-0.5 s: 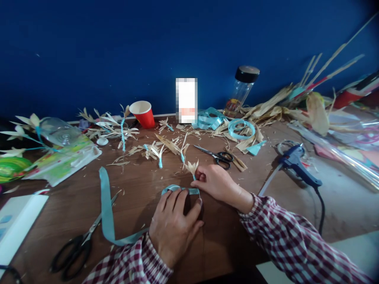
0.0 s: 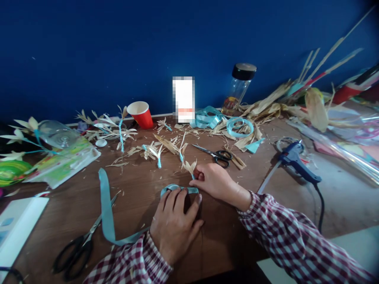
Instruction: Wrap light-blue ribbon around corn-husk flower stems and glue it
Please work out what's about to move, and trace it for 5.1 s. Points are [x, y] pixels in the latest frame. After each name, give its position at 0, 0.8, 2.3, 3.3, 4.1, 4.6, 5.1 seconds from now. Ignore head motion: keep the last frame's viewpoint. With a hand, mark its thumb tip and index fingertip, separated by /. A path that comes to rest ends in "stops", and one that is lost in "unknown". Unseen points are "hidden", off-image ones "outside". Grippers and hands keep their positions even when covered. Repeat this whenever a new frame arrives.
left hand: [200, 218]/[200, 196] [201, 217]/[201, 196] [201, 218]/[199, 195] [202, 218]/[197, 196] [199, 215]/[188, 189] [198, 216]/[187, 188] [199, 218]/[192, 192]

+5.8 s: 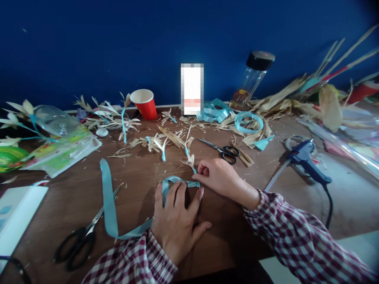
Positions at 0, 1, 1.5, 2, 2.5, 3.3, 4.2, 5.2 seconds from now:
corn-husk flower on thin stem: [192, 164] [197, 168] [202, 172] [208, 170] [208, 168] [202, 169] [198, 170] [202, 171]
long light-blue ribbon strip: [134, 233] [132, 246] [136, 246] [104, 198] [151, 250] [179, 228] [179, 222] [180, 224]
left hand: [210, 221]/[202, 189] [214, 227]/[205, 194] [209, 245]/[213, 215] [203, 190]/[206, 192] [211, 199]/[210, 195] [216, 195]/[208, 194] [210, 196]/[204, 197] [213, 195]/[203, 201]
right hand: [194, 176]/[201, 175] [198, 179]/[201, 180] [204, 184]/[205, 186] [211, 185]/[212, 187] [216, 184]/[213, 184] [211, 184]/[206, 183] [208, 185]/[205, 183] [207, 189]/[210, 185]

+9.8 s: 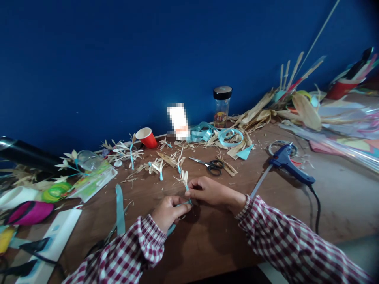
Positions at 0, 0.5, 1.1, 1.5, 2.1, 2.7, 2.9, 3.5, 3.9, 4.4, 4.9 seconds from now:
corn-husk flower on thin stem: [186, 181] [186, 182] [177, 175] [177, 172] [180, 170] [184, 169] [187, 168] [189, 166] [188, 167] [193, 164] [193, 154]
long light-blue ribbon strip: [170, 230] [172, 232] [125, 239] [121, 237] [123, 235] [126, 237] [126, 237] [127, 236] [125, 239] [117, 242] [132, 203]
left hand: [193, 204]/[191, 210] [195, 204]/[190, 210] [187, 187]/[188, 188] [186, 182]/[186, 184] [184, 184]/[186, 183] [183, 185]/[183, 183] [180, 184]/[181, 183] [179, 185]/[182, 184] [179, 184]/[182, 184] [176, 194]/[179, 190] [128, 210]/[127, 214]
right hand: [186, 194]/[192, 199] [186, 196]/[193, 198] [187, 190]/[187, 184] [187, 187]/[191, 181] [185, 187]/[190, 180] [186, 184]/[186, 184] [188, 183]/[190, 186] [187, 185]/[193, 189] [187, 186]/[192, 188] [190, 180]/[196, 185] [190, 170]/[197, 177]

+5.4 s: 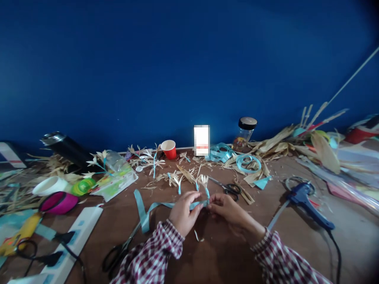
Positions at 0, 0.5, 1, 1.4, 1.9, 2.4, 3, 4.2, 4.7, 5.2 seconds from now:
corn-husk flower on thin stem: [205, 187] [199, 188] [205, 181] [206, 179] [207, 181] [209, 179] [210, 178] [210, 178] [214, 176] [211, 177]
long light-blue ribbon strip: [159, 204] [159, 204] [158, 204] [160, 202] [165, 201] [166, 198] [166, 198] [170, 198] [171, 198] [171, 201]
small corn-husk flower with blue base: [197, 183] [196, 182] [195, 180] [190, 180] [198, 181] [198, 180] [200, 182] [201, 181] [206, 180] [203, 182]
left hand: [200, 203]/[203, 196] [203, 201]/[205, 202] [199, 185]/[198, 188] [197, 181]/[194, 184] [209, 189]/[205, 190] [209, 189]/[205, 191] [203, 190]/[203, 189] [211, 190]/[208, 195] [209, 200]/[210, 200] [198, 188]/[194, 192]
right hand: [206, 206]/[209, 206] [204, 204]/[204, 200] [206, 197]/[208, 195] [208, 196]/[208, 194] [209, 195]/[207, 195] [210, 193]/[210, 194] [211, 191]/[211, 195] [211, 191]/[210, 194] [214, 188]/[214, 191] [211, 191]/[212, 194]

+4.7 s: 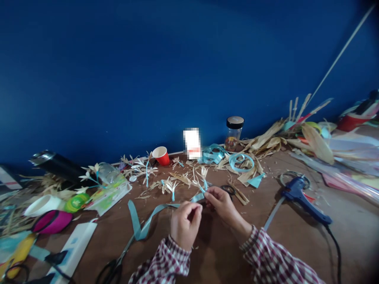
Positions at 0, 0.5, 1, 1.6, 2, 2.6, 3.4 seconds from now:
corn-husk flower on thin stem: [204, 180] [201, 181] [199, 182] [196, 183] [194, 185] [190, 187] [191, 189]
long light-blue ribbon strip: [161, 207] [160, 210] [205, 136] [213, 177] [209, 174] [206, 175] [211, 177]
small corn-husk flower with blue base: [197, 185] [194, 187] [192, 189] [189, 192] [187, 194] [185, 197] [184, 198]
left hand: [200, 205]/[201, 205] [187, 194]/[184, 198] [219, 159]/[218, 156] [192, 200]/[193, 199] unknown
right hand: [204, 192]/[206, 195] [202, 195]/[204, 198] [201, 199]/[203, 203] [199, 200]/[200, 203] [196, 203]/[198, 205] [195, 205]/[196, 209] [199, 200]/[201, 203]

